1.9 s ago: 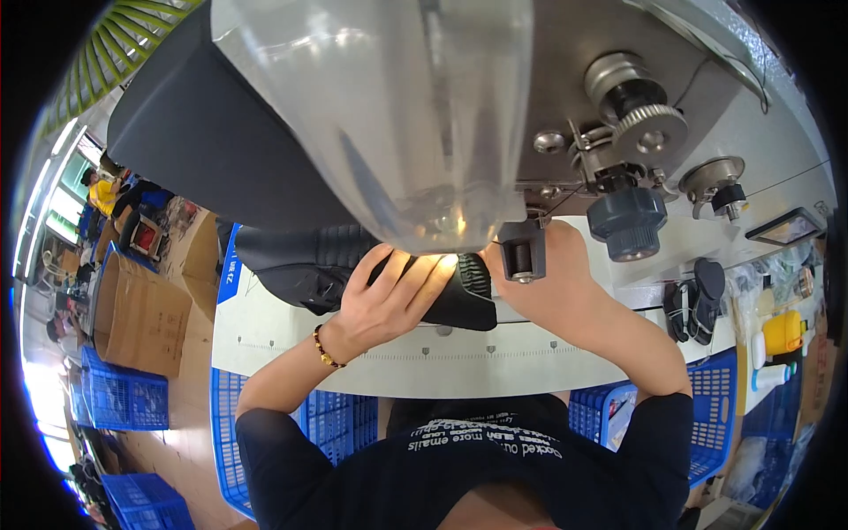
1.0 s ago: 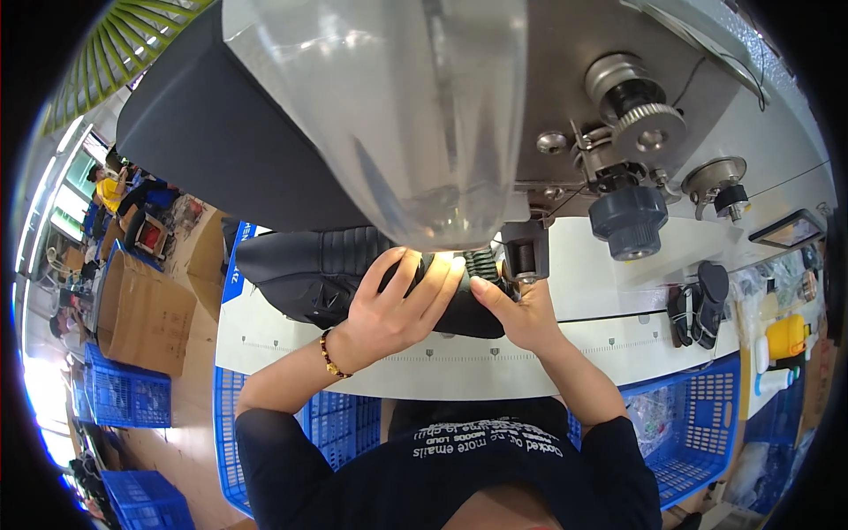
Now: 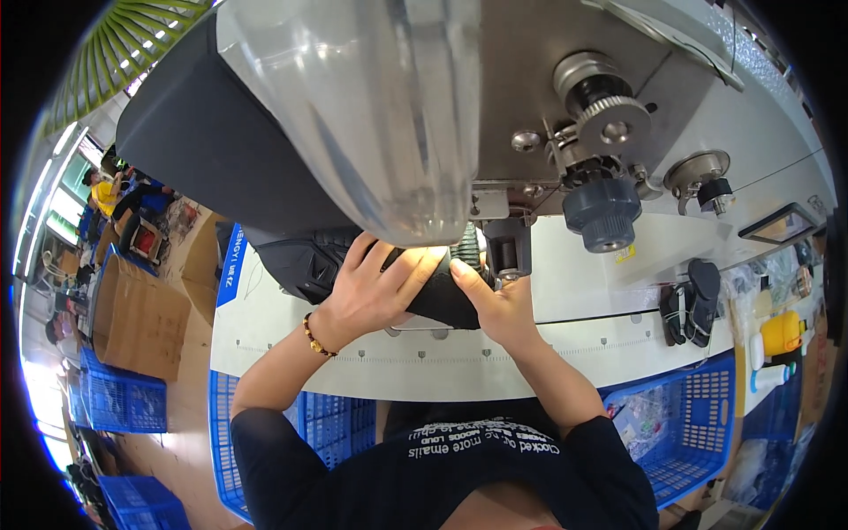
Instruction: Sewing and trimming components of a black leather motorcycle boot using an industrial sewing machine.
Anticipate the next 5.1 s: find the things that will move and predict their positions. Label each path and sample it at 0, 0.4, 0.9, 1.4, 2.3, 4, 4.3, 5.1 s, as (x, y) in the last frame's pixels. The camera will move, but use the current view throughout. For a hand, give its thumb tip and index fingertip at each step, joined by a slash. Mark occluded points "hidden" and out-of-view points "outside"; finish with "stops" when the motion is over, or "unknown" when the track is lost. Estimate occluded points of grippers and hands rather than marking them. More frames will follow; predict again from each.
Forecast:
black leather boot upper: (342, 265) (358, 261) (393, 252) (383, 250) (371, 245) (364, 256) stops
metal thread snips: hidden (494, 283) (494, 191) (463, 186) (603, 247) hidden (557, 287) (500, 272)
left hand: (410, 285)/(434, 251) (425, 293)/(432, 260) (431, 281)/(419, 242) (423, 284)/(403, 244) (433, 284)/(434, 246) (422, 293)/(419, 251) (429, 292)/(428, 249) (430, 283)/(441, 255)
right hand: (460, 267)/(457, 277) (473, 267)/(477, 286) (463, 206)/(465, 183) (433, 208)/(447, 209) (611, 220)/(602, 222) unknown

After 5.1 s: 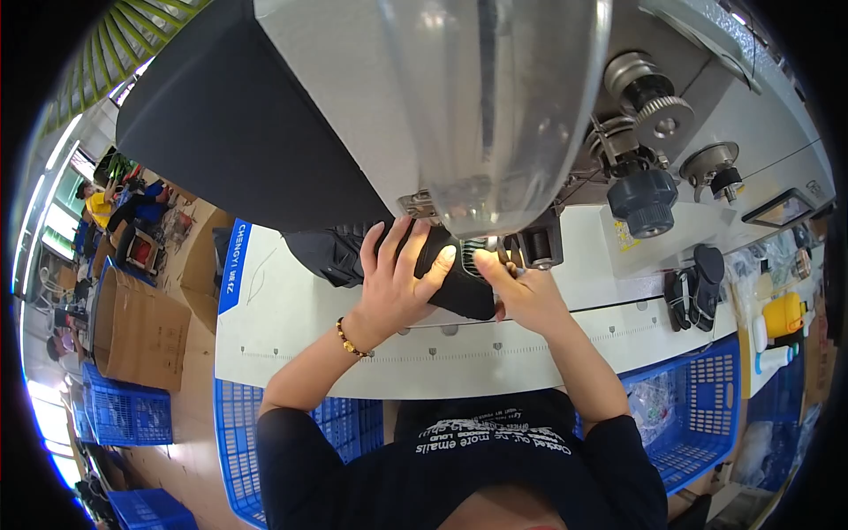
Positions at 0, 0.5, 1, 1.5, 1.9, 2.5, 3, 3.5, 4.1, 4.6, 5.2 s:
black leather boot upper: (371, 261) (371, 261) (370, 265) (365, 262) (366, 266) (357, 259) (333, 258) (346, 280) (338, 274) (343, 268) (341, 265)
metal thread snips: (511, 265) (506, 269) (501, 273) (497, 276) (494, 277) (498, 278) (496, 286) (495, 295) (504, 294) (507, 285) (505, 278)
left hand: (440, 279)/(452, 251) (439, 277)/(451, 248) (440, 278)/(443, 248) (436, 280)/(449, 257) (441, 282)/(445, 252) (423, 280)/(443, 253) (428, 284)/(456, 260) (424, 313)/(449, 264) (428, 314)/(455, 272) (426, 317)/(449, 271) (428, 307)/(452, 256)
right hand: (478, 265)/(492, 283) (502, 254)/(501, 242) (494, 261)/(493, 250) (467, 281)/(480, 291) (466, 280)/(474, 288) (485, 284)/(486, 266) (479, 275)/(461, 262) (469, 287)/(464, 280) (477, 297)/(462, 294) (479, 290)/(459, 283) (481, 272)/(469, 262)

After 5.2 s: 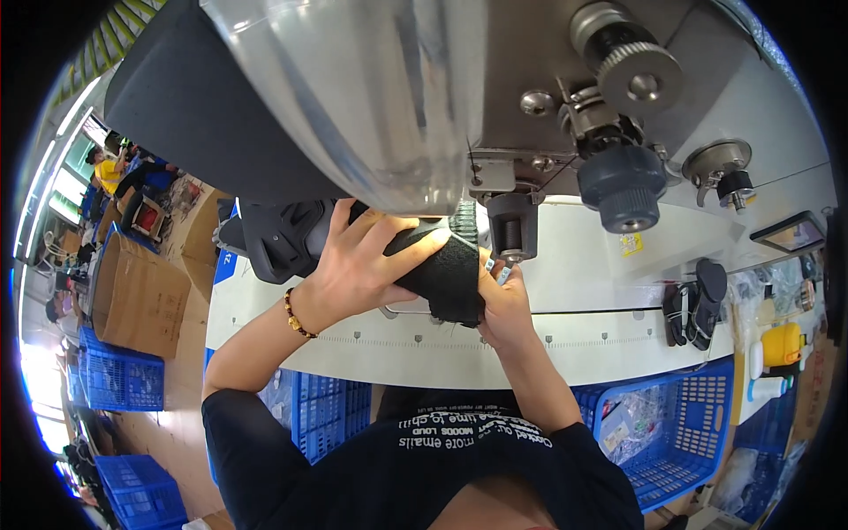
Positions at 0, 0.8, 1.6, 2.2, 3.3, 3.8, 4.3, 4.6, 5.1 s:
black leather boot upper: (331, 241) (368, 237) (335, 242) (330, 231) (411, 259) (413, 262) (364, 210) stops
metal thread snips: (498, 270) (490, 289) (506, 289) (504, 279) (466, 274) (459, 283) hidden hidden hidden
left hand: (416, 292)/(443, 242) (419, 278)/(448, 264) (421, 281)/(456, 256) (417, 266)/(453, 244) (396, 243)/(434, 233) (407, 254)/(420, 237) (417, 263)/(429, 246) (412, 260)/(431, 244) (389, 250)/(419, 236)
right hand: (473, 261)/(464, 250) (469, 288)/(455, 282) (473, 278)/(466, 302) (472, 263)/(472, 297) (432, 264)/(431, 291) (426, 276)/(426, 284) (497, 245)/(502, 237) (513, 234)/(506, 221) (510, 225)/(508, 218)

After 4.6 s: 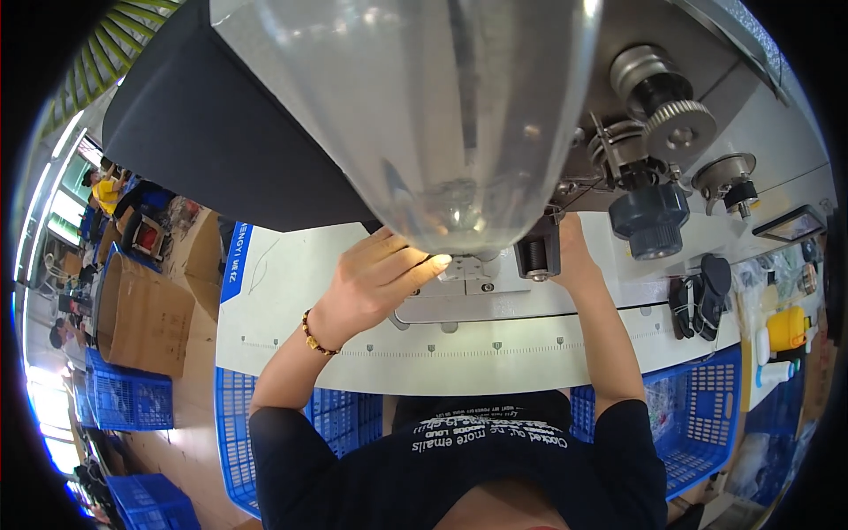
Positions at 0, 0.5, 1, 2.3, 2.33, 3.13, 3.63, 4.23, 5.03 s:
black leather boot upper: (374, 228) (367, 228) (361, 228) (393, 306) (394, 306) (372, 315) (377, 320) (372, 337) (386, 351)
metal thread snips: hidden hidden hidden (458, 292) (459, 292) (470, 289) (482, 281) (503, 268) (489, 305)
left hand: (423, 273)/(441, 257) (398, 265)/(428, 249) (418, 267)/(441, 245) (371, 280)/(396, 262) (375, 278)/(399, 263) (389, 284)/(437, 265) (385, 278)/(436, 243) (419, 269)/(415, 224) (434, 273)/(433, 227)
right hand: (520, 241)/(513, 228) (515, 232)/(514, 225) (518, 246)/(514, 217) (430, 289)/(424, 296) (431, 289)/(423, 294) (437, 280)/(436, 297) (443, 261)/(430, 269) (464, 249)/(461, 277) (447, 296)/(439, 310)

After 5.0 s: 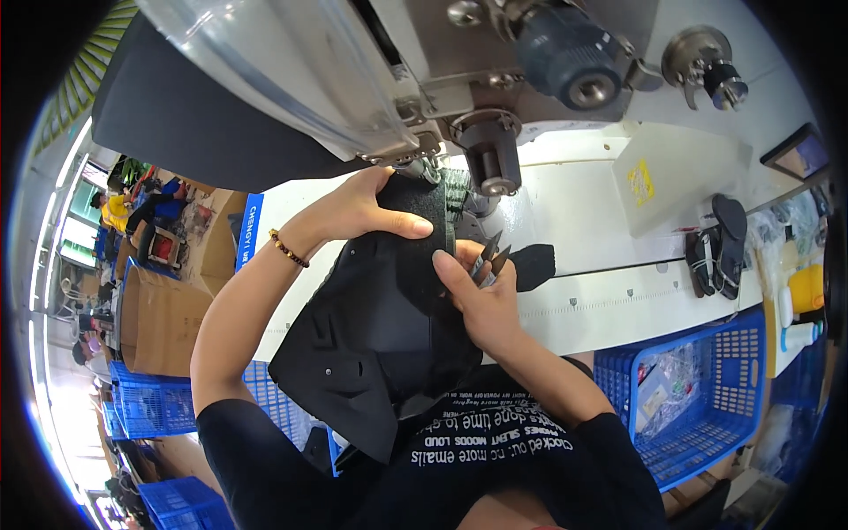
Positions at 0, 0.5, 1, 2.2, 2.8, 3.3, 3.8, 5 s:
black leather boot upper: (384, 318) (385, 315) (375, 320) (394, 317) (416, 323) (455, 358) (447, 349) (446, 344)
metal thread snips: (488, 262) (496, 253) (497, 236) (491, 232) (505, 239) (529, 183) (512, 232) hidden
left hand: (427, 233)/(427, 190) (431, 226)/(436, 177) (422, 214)/(404, 177) (409, 301)/(426, 221) (384, 354)/(427, 264) (411, 341)/(448, 246) (401, 358)/(444, 284) (410, 331)/(448, 255)
right hand: (442, 255)/(436, 271) (445, 251)/(444, 249) (456, 232)/(444, 237) (444, 209)/(452, 221) (464, 236)/(479, 267) (486, 192)/(511, 197) (479, 236)/(509, 248) (486, 202)/(512, 202)

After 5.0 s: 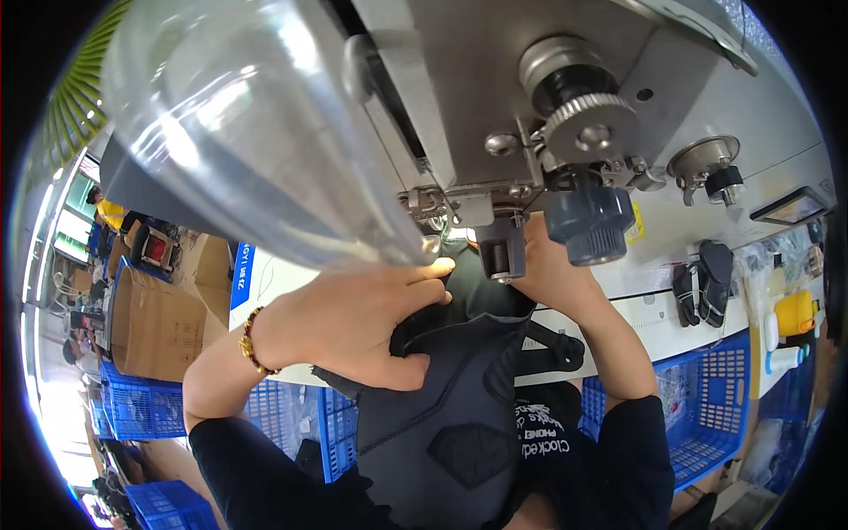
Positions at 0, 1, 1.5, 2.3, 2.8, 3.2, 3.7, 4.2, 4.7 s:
black leather boot upper: (444, 378) (445, 379) (450, 377) (471, 378) (526, 358) (453, 375) (432, 374) (424, 365) (442, 338)
metal thread snips: hidden (478, 237) hidden hidden hidden hidden hidden hidden (485, 211)
left hand: (412, 367)/(447, 297) (400, 372)/(441, 294) (411, 365)/(451, 290) (454, 354)/(452, 291) (534, 374)/(479, 289) (471, 354)/(442, 274) (447, 345)/(442, 276) (429, 338)/(428, 267) (412, 349)/(421, 266)
right hand: (484, 246)/(508, 245) (488, 267)/(494, 262) (493, 260)/(503, 244) (484, 240)/(510, 234) (489, 223)/(478, 217) (493, 240)/(492, 205) (494, 234)/(506, 224) (486, 224)/(501, 216) (468, 224)/(491, 215)

